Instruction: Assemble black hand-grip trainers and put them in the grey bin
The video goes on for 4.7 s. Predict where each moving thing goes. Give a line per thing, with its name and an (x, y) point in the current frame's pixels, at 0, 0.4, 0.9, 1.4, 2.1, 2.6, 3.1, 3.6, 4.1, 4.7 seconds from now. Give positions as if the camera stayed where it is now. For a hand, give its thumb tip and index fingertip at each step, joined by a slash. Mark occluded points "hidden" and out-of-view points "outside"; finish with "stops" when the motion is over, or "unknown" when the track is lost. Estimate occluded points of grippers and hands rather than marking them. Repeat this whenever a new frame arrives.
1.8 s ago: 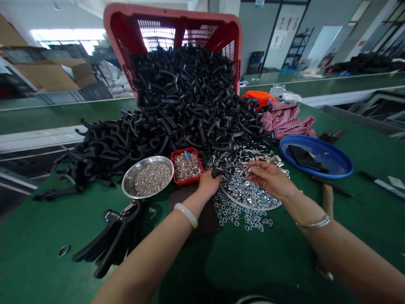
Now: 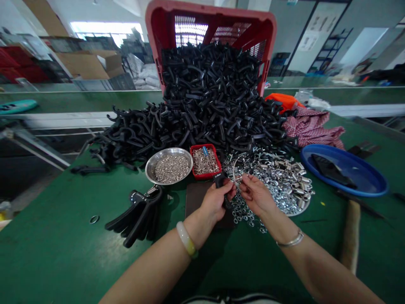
black straight grip handle: (223, 189) (224, 193) (224, 203) (222, 206) (207, 201) (210, 203) (215, 198) (215, 199) (213, 198) (211, 197)
small silver metal fitting: (237, 180) (235, 182) (229, 172) (229, 177) hidden hidden (220, 178) (220, 179) (219, 181) hidden
left hand: (233, 184)/(230, 181) (232, 185)/(230, 183) (230, 188)/(232, 187) (230, 191)/(233, 193) (213, 186)/(213, 186) (216, 188)/(216, 188) (219, 183)/(223, 186) (218, 181)/(221, 184) (217, 181)/(220, 186) (219, 181)/(217, 186)
right hand: (242, 177)/(244, 177) (239, 178)/(242, 178) (232, 173)/(232, 163) (230, 179)/(225, 173) (229, 177)/(227, 179) (233, 171)/(232, 172) (227, 178)/(221, 181) (224, 184)/(219, 178) (219, 185)/(222, 183) (247, 166)/(243, 169)

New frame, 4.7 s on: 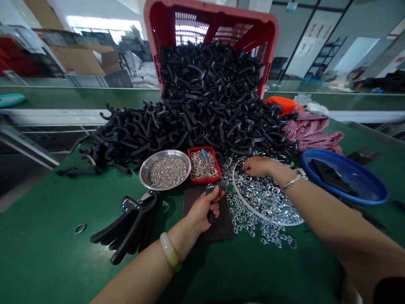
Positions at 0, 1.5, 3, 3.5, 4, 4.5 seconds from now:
black straight grip handle: (211, 205) (211, 206) (210, 200) (215, 195) stops
left hand: (219, 187)/(217, 193) (221, 189)/(219, 194) (206, 184)/(213, 191) (218, 185)/(216, 191) (213, 182)/(210, 192) (213, 185)/(213, 194)
right hand: (248, 171)/(244, 174) (253, 173)/(256, 172) (216, 204)/(214, 197) (224, 184)/(223, 207) (217, 190)/(221, 197) (221, 187)/(219, 203)

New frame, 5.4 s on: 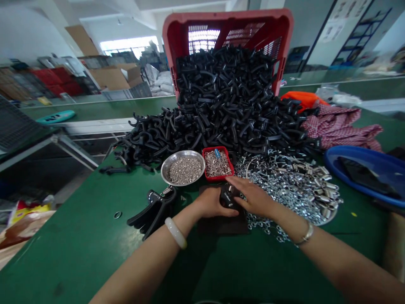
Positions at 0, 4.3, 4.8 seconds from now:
wooden-handled hammer: (395, 240) (256, 190) hidden
silver coil spring: hidden (234, 200) (232, 191)
left hand: (238, 215)/(229, 200) (227, 214)/(219, 193) (232, 208)/(219, 187)
right hand: (235, 196)/(228, 186) (271, 225)/(261, 198) unknown

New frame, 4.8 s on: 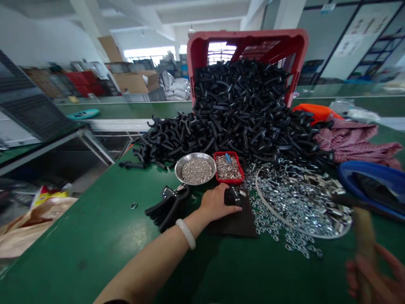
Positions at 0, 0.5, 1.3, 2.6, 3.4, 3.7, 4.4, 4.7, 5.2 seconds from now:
black straight grip handle: (232, 198) (255, 190) (242, 204) (246, 200) (245, 213) (246, 213) (245, 212) (243, 213) (244, 216)
black hooked grip handle: hidden hidden (150, 151) (231, 180) (227, 197) (229, 198) (227, 197) (224, 198) (225, 203)
silver coil spring: (242, 193) (245, 192) (250, 189) (260, 180) (246, 192) (249, 195) (251, 199) (245, 197) (245, 195)
left hand: (242, 210)/(229, 189) (267, 209)/(250, 180) (157, 152)/(157, 146) (241, 165)/(239, 168) (241, 203)/(238, 192) (243, 211)/(238, 193) (238, 205)/(235, 190) (238, 208)/(233, 196) (241, 210)/(237, 205)

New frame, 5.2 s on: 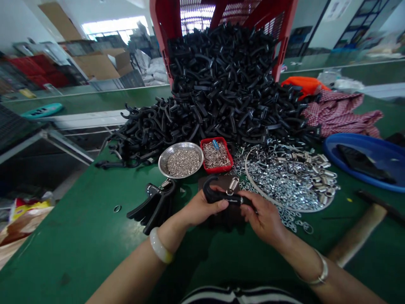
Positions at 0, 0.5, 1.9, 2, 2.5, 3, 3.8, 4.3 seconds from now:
black straight grip handle: (234, 206) (231, 203) (230, 204) (231, 202) (238, 206) (240, 215) (232, 205) (246, 210)
black hooked grip handle: (212, 195) (211, 192) (211, 192) (210, 189) (211, 195) (211, 202) (215, 192) (202, 164)
silver coil spring: (234, 184) (228, 182) (232, 184) (233, 181) (236, 187) (234, 194) (231, 188) (256, 200)
left hand: (229, 202)/(226, 195) (228, 198)/(229, 198) (224, 194)/(227, 191) (224, 193)/(227, 190) (229, 207)/(225, 196) (228, 220)/(226, 204) (230, 205)/(227, 194) (214, 170)/(211, 181)
right hand: (241, 203)/(236, 194) (243, 192)/(236, 215) (238, 199)/(236, 194) (240, 199)/(237, 193) (243, 207)/(240, 197) (243, 218)/(238, 206) (234, 203)/(231, 201) (253, 202)/(250, 205)

